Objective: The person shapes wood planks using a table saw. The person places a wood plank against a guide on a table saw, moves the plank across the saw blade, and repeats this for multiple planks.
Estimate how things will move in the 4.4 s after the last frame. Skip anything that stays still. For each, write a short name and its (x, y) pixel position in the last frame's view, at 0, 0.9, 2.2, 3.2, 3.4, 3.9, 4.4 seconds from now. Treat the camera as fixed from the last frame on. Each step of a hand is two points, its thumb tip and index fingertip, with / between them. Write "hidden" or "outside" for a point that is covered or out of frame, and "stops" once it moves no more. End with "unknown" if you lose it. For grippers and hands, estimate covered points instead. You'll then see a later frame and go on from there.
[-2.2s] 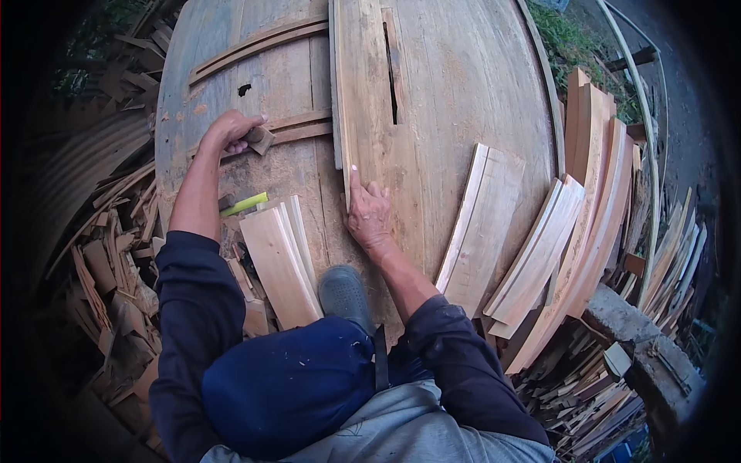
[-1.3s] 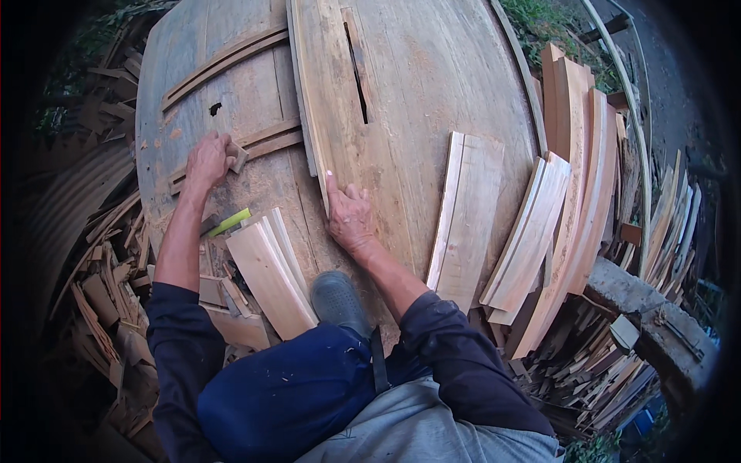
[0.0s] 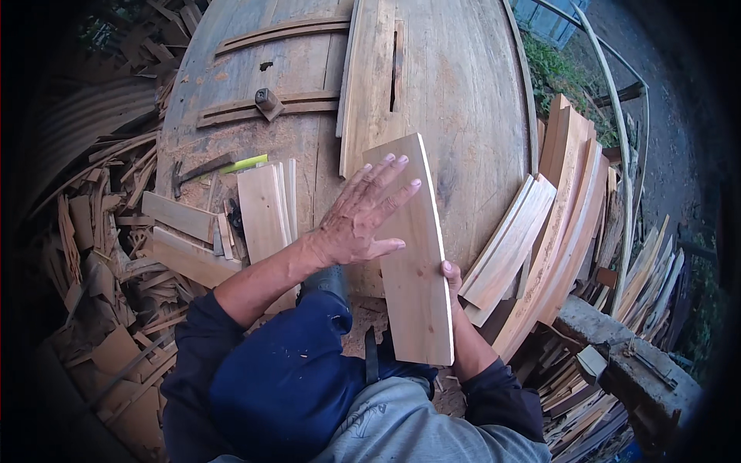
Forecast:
light wood plank with grooved edge: (415, 252) (372, 199) (427, 208) (438, 210) (438, 210) (438, 210) (430, 207)
wooden saw guide fence with slotted arms: (348, 83) (348, 83) (348, 83) (346, 68) (350, 70) (357, 73) (347, 76)
left hand: (392, 230)/(403, 171) (353, 252)/(352, 214) (304, 164)/(298, 138) (263, 108)/(258, 105) (268, 108)/(257, 114) (272, 106)/(259, 112) (285, 106)/(279, 93)
right hand: (441, 263)/(399, 255) (395, 202)/(399, 183) (432, 211)/(450, 195) (340, 178)/(349, 147) (342, 179)/(352, 149) (344, 180)/(356, 150) (406, 230)/(456, 205)

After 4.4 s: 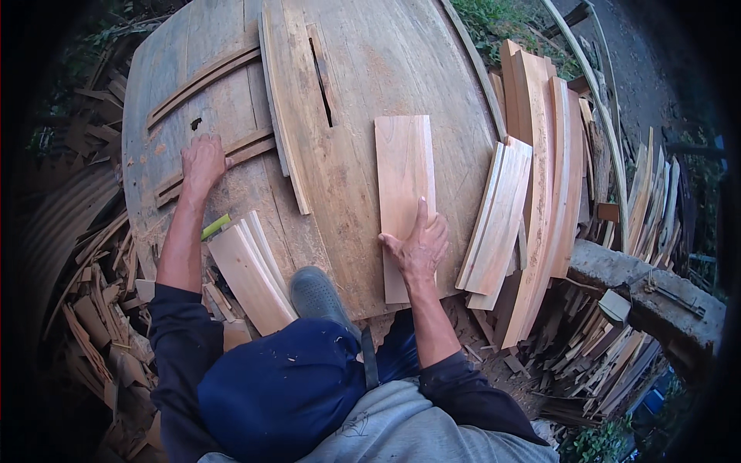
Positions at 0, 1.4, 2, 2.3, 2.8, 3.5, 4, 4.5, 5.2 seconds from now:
light wood plank with grooved edge: (406, 206) (402, 253) stops
pale wood plank with grooved edge: (496, 216) (473, 114) (417, 92) (429, 93) (424, 95) (375, 100) (402, 118) (406, 131) (408, 155)
left hand: (228, 158)/(219, 146) (410, 197)/(414, 173) (388, 157)/(390, 143) (395, 156)/(393, 143) (386, 159)/(386, 149) (375, 162)/(379, 152) (380, 162)/(384, 151) (382, 158)/(383, 146) (386, 159)/(397, 141)
right hand: (390, 238)/(432, 197) (445, 190)/(447, 164) (420, 155)/(419, 141) (425, 156)/(423, 142) (426, 156)/(423, 142) (420, 181)/(425, 168) (431, 179)/(438, 163) unknown

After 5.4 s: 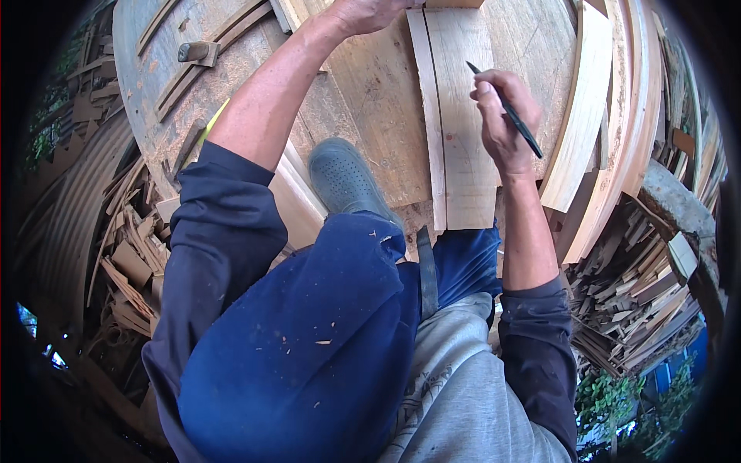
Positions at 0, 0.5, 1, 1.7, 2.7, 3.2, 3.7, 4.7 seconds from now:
light wood plank with grooved edge: (457, 118) (457, 118) (457, 118) (457, 118) (453, 102) (459, 94) (368, 57) (349, 35)
pale wood plank with grooved edge: (453, 3) outside outside outside (557, 87) stops
dark marking pen: (505, 109) (426, 52) (419, 45) (435, 43) (454, 138) (499, 130) (413, 67) (437, 48)
left hand: outside (417, 0)/outside (421, 1)/outside outside (412, 147)/(408, 140) (270, 67)/(275, 61) (187, 59)/(177, 54) (305, 37)/(276, 5)
right hand: (483, 84)/(480, 78) (419, 36)/(420, 19) (416, 29)/(419, 19) (426, 32)/(428, 18) (418, 155)/(462, 121) (483, 134)/(486, 98) (399, 79)/(406, 43) (425, 54)/(432, 18)

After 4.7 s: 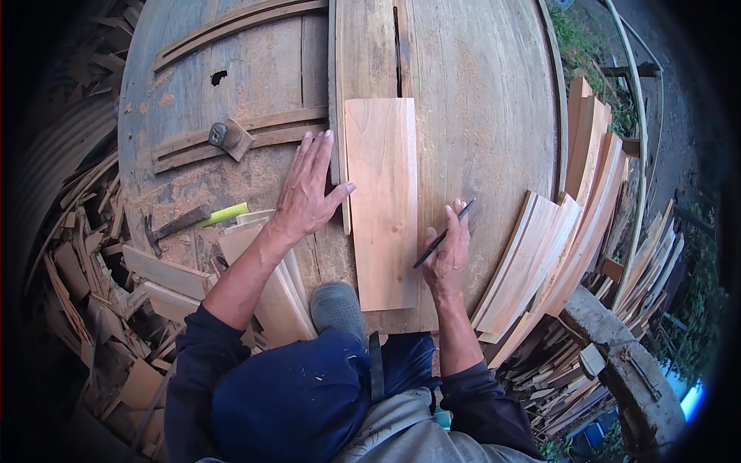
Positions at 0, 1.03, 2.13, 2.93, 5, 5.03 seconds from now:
light wood plank with grooved edge: (383, 203) (382, 208) (385, 185) (383, 175) (394, 211) (389, 207)
left hand: (340, 178)/(327, 130) (342, 155)/(326, 137) (325, 158)/(312, 117) (327, 155)/(311, 116) (375, 263)/(372, 208) (381, 284)/(380, 228)
right hand: (432, 232)/(451, 208) outside/(632, 450) (357, 265)/(398, 222) (355, 256)/(395, 213) (405, 294)/(417, 249) (407, 295)/(419, 248)

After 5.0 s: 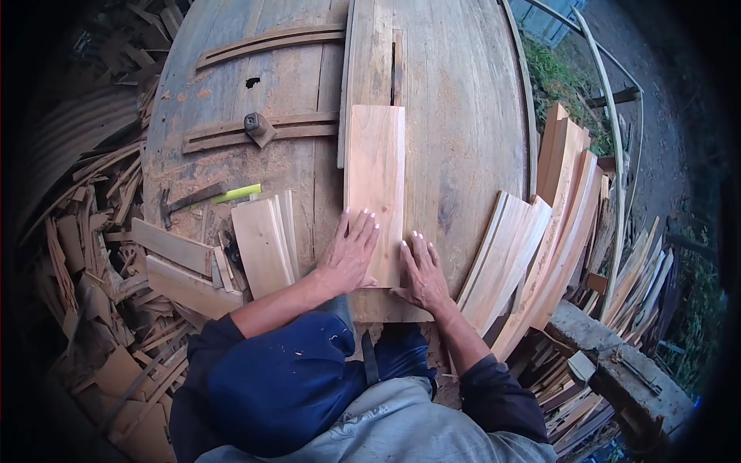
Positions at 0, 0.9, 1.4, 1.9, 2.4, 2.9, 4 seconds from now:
light wood plank with grooved edge: (376, 194) (372, 164) (370, 145) (370, 144) (381, 221) (431, 291) (443, 226)
left hand: (368, 270)/(369, 218) (365, 254)/(366, 200) (365, 235)/(365, 179) (363, 232)/(366, 178) (363, 310)/(378, 285) (354, 252)/(355, 234) (243, 146)/(250, 120)
right hand: (391, 286)/(402, 239) (396, 256)/(397, 204) (391, 222)/(395, 178) (371, 198)/(388, 172) (373, 279)/(400, 251) (460, 325)/(414, 288) (382, 261)/(411, 229)

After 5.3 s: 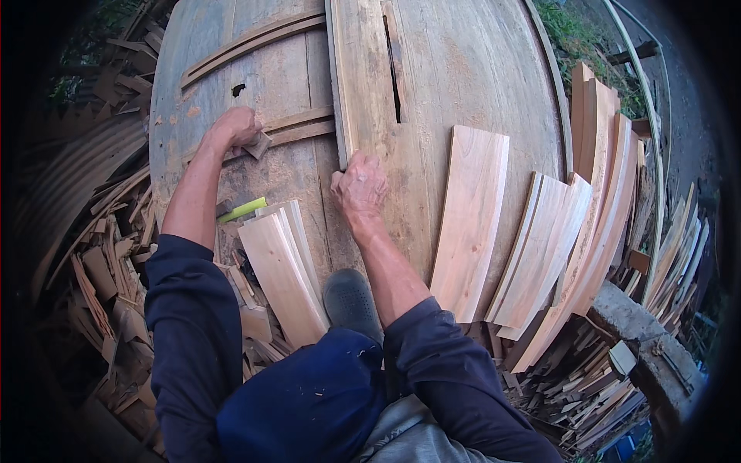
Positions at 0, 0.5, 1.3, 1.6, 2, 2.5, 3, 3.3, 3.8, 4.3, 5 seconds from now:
light wood plank with grooved edge: (471, 223) (471, 223) (471, 223) (471, 223) (471, 223) (467, 222) (420, 222) (408, 218) (395, 204) (395, 211) (390, 196)
left hand: (255, 124)/(245, 134) (259, 122)/(240, 140) (260, 119)/(246, 142) (255, 131)/(244, 133) (259, 139)/(238, 131) (267, 122)/(245, 125) (334, 132)/(326, 97) (334, 136)/(328, 111) (333, 137)/(329, 112) (381, 257)/(378, 208) (391, 295)/(391, 248)
right hand: (342, 174)/(354, 165) (343, 173)/(356, 165) (347, 174)/(357, 165) (342, 174)/(353, 163) (343, 172)/(358, 162) (434, 243)/(473, 216) (400, 254)/(422, 225) (382, 250)/(407, 218) (369, 241)/(395, 208) (413, 233)/(429, 200) (411, 196)/(411, 168)

